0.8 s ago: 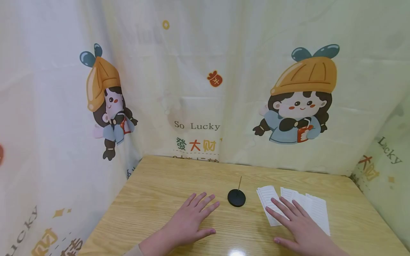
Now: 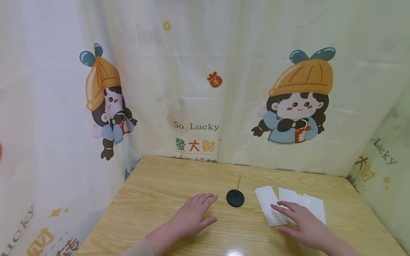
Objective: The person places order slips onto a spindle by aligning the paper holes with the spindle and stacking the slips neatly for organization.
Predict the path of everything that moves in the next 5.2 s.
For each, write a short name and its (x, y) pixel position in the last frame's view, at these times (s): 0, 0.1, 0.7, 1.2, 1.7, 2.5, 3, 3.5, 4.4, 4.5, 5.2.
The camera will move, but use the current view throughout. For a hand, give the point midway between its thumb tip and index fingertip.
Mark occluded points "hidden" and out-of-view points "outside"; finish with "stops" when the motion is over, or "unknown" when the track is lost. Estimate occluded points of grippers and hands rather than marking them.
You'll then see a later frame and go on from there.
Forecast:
left hand: (217, 210) (217, 208) (220, 201) (225, 200) (226, 199) (230, 197) (232, 198) stops
right hand: (275, 221) (276, 219) (279, 206) (277, 200) (277, 196) (273, 194) (270, 195) (271, 195) (274, 195) (273, 195) (275, 191)

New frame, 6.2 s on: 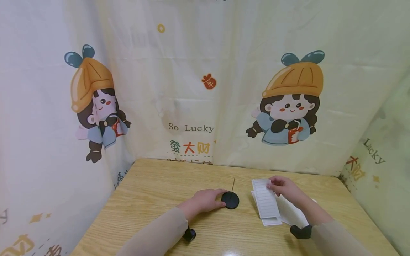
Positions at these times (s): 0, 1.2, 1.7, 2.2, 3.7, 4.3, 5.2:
white lined order slip: (265, 198) (259, 196) (251, 195) (248, 194) (247, 194) stops
left hand: (227, 200) (227, 189) (232, 183) (236, 180) stops
right hand: (268, 186) (261, 184) (254, 182) (250, 183) (250, 189) (250, 190) (250, 193)

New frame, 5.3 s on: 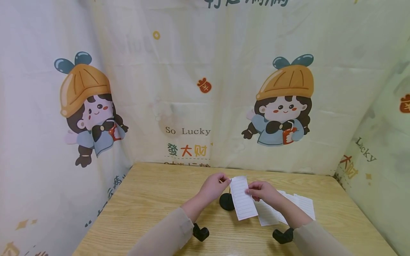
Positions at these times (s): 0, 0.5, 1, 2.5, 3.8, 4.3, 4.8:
white lined order slip: (243, 198) (243, 202) (242, 203) (243, 210) stops
left hand: (231, 183) (230, 187) (229, 189) (227, 199) (225, 202) stops
right hand: (246, 194) (246, 198) (246, 201) (247, 209) (248, 210) (252, 207) (260, 202)

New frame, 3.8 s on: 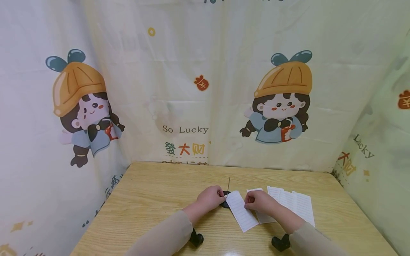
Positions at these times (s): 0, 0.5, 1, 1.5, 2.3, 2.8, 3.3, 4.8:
white lined order slip: (264, 215) (264, 215) (264, 215) (264, 215) (263, 206) stops
right hand: (246, 209) (250, 205) (259, 200) (264, 198) (262, 195) (262, 197) stops

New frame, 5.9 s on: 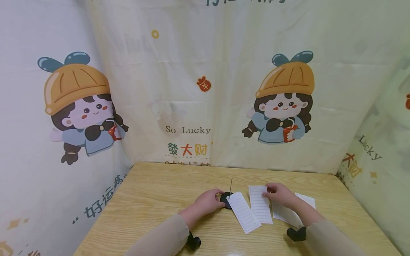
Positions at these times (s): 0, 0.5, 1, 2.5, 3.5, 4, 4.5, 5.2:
white lined order slip: (260, 204) (262, 201) (263, 198) (257, 193) (248, 191) stops
left hand: (225, 202) (225, 202) (225, 202) (225, 202) (224, 203) (224, 199) (230, 178) (234, 179)
right hand: (265, 197) (265, 192) (265, 188) (261, 184) (251, 180) (249, 181) (247, 180) (246, 179)

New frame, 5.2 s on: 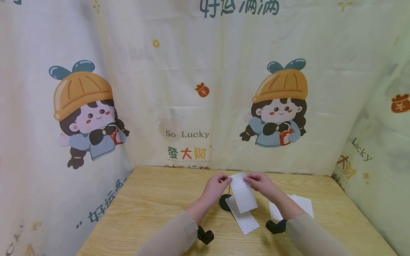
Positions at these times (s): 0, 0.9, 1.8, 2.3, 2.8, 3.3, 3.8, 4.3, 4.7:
white lined order slip: (243, 192) (243, 192) (243, 193) (244, 195) (243, 200) (243, 206) (242, 210) stops
left hand: (232, 180) (232, 181) (230, 182) (230, 184) (228, 189) (227, 194) (226, 198) stops
right hand: (244, 181) (246, 187) (246, 188) (245, 189) (245, 197) (247, 204) (248, 211) stops

